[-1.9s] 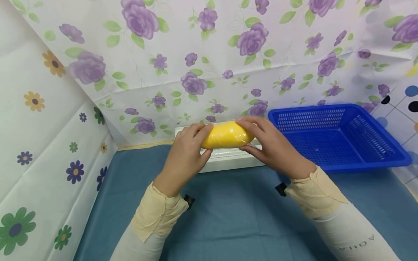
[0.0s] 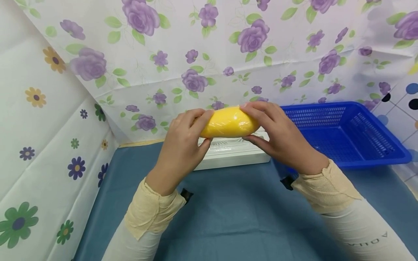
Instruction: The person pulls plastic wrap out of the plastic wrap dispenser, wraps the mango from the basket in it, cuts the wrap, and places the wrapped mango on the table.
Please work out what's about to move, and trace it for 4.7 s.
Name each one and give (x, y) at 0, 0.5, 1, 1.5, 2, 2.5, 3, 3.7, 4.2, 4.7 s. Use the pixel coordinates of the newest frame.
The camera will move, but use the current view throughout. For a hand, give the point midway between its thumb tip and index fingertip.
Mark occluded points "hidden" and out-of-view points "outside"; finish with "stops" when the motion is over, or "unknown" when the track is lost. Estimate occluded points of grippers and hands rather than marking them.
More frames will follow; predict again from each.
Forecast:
yellow mango: (229, 123) (230, 122) (231, 124) (231, 128) (232, 148) (235, 170) (236, 189) (237, 200) stops
clear plastic wrap sheet: (227, 145) (227, 145) (227, 146) (227, 149) (230, 151) (229, 154) (229, 168) (228, 174) stops
left hand: (210, 126) (209, 125) (209, 127) (210, 132) (212, 152) (215, 174) (217, 193) (218, 203) stops
right hand: (241, 125) (241, 124) (243, 127) (244, 131) (245, 149) (246, 170) (246, 190) (244, 199) (242, 200) (239, 196)

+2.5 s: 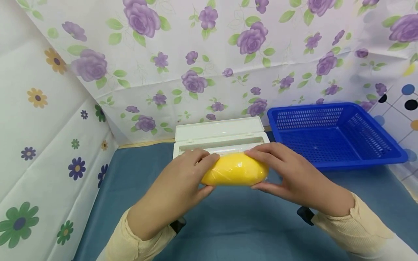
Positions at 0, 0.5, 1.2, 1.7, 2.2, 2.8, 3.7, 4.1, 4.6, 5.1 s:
yellow mango: (235, 170) (236, 189) (237, 200) (235, 202) (234, 201) (232, 198) (227, 193) (226, 190) (226, 189) (228, 187)
clear plastic wrap sheet: (229, 153) (229, 168) (228, 174) (228, 175) (228, 173) (227, 171) (225, 168) (224, 166) stops
left hand: (215, 174) (217, 192) (218, 203) (218, 204) (218, 201) (220, 198) (217, 189) (219, 184) (219, 180) (220, 184)
right hand: (246, 169) (245, 189) (243, 198) (241, 199) (239, 196) (232, 194) (226, 188) (225, 185) (224, 184) (224, 180)

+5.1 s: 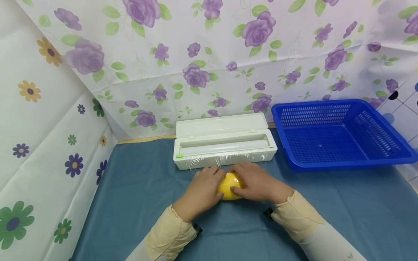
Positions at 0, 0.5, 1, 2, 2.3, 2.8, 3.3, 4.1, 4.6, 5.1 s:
yellow mango: (230, 186) (231, 182) (230, 180) (230, 173) (230, 172) (231, 171) (230, 170) (230, 168) (231, 164) (230, 151)
clear plastic wrap sheet: (227, 162) (227, 161) (227, 160) (226, 157) (226, 157) (227, 155) (225, 154) (225, 153) (227, 149) (229, 149)
left hand: (222, 183) (220, 178) (220, 176) (219, 174) (219, 174) (217, 170) (218, 170) (216, 169) (216, 164) (216, 152)
right hand: (227, 179) (228, 177) (229, 178) (228, 171) (228, 169) (229, 166) (229, 169) (234, 166) (237, 161) (237, 150)

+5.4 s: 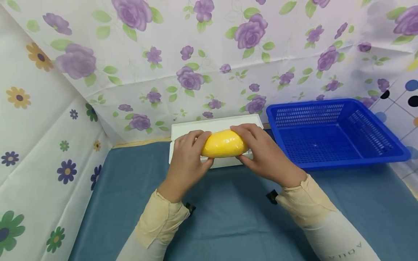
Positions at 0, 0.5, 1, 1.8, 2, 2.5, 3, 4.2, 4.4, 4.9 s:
yellow mango: (224, 144) (223, 135) (223, 132) (224, 128) (225, 127) (225, 126) (226, 125) (230, 127) (230, 130) (232, 140)
clear plastic wrap sheet: (223, 150) (223, 151) (222, 150) (224, 148) (224, 148) (224, 148) (225, 149) (228, 153) (228, 155) (232, 155)
left hand: (210, 145) (208, 136) (208, 134) (208, 130) (208, 129) (208, 128) (207, 127) (208, 130) (208, 132) (210, 143)
right hand: (230, 143) (230, 134) (231, 132) (233, 128) (233, 128) (235, 126) (238, 126) (244, 128) (245, 131) (248, 141)

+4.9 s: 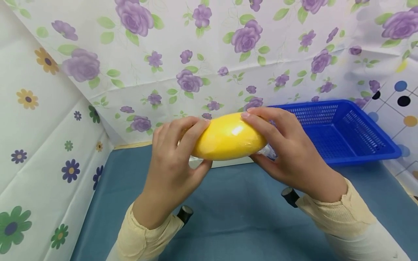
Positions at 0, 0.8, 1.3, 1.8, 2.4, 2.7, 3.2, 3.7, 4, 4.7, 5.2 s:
yellow mango: (229, 136) (233, 176) (235, 201) (236, 214) (236, 216) (236, 216) (229, 213) (227, 209) (226, 205) (224, 202) (225, 199)
clear plastic wrap sheet: (229, 151) (226, 155) (225, 170) (225, 177) (224, 179) (222, 179) (223, 177) (224, 173) (224, 171) (222, 170) (221, 168)
left hand: (208, 139) (215, 178) (220, 206) (223, 216) (223, 219) (224, 218) (223, 214) (223, 212) (222, 202) (220, 198) (219, 195)
right hand: (243, 137) (245, 171) (245, 196) (245, 210) (245, 211) (241, 210) (224, 213) (221, 209) (222, 204) (220, 200) (221, 196)

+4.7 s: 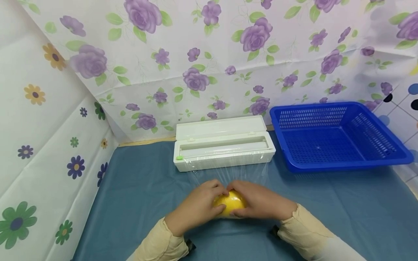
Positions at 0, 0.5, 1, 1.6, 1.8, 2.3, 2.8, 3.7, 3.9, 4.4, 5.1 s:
yellow mango: (229, 204) (230, 200) (230, 197) (230, 192) (230, 191) (229, 187) (229, 185) (231, 186) (231, 186) (232, 178) (232, 158)
clear plastic wrap sheet: (227, 170) (226, 169) (226, 167) (225, 164) (226, 164) (227, 164) (226, 163) (226, 162) (227, 163) (227, 158) (230, 155)
left hand: (225, 199) (224, 196) (223, 194) (223, 191) (222, 190) (221, 189) (220, 186) (217, 185) (218, 185) (218, 178) (217, 159)
right hand: (225, 201) (225, 197) (228, 196) (228, 191) (229, 190) (229, 185) (229, 183) (233, 184) (235, 184) (237, 177) (238, 159)

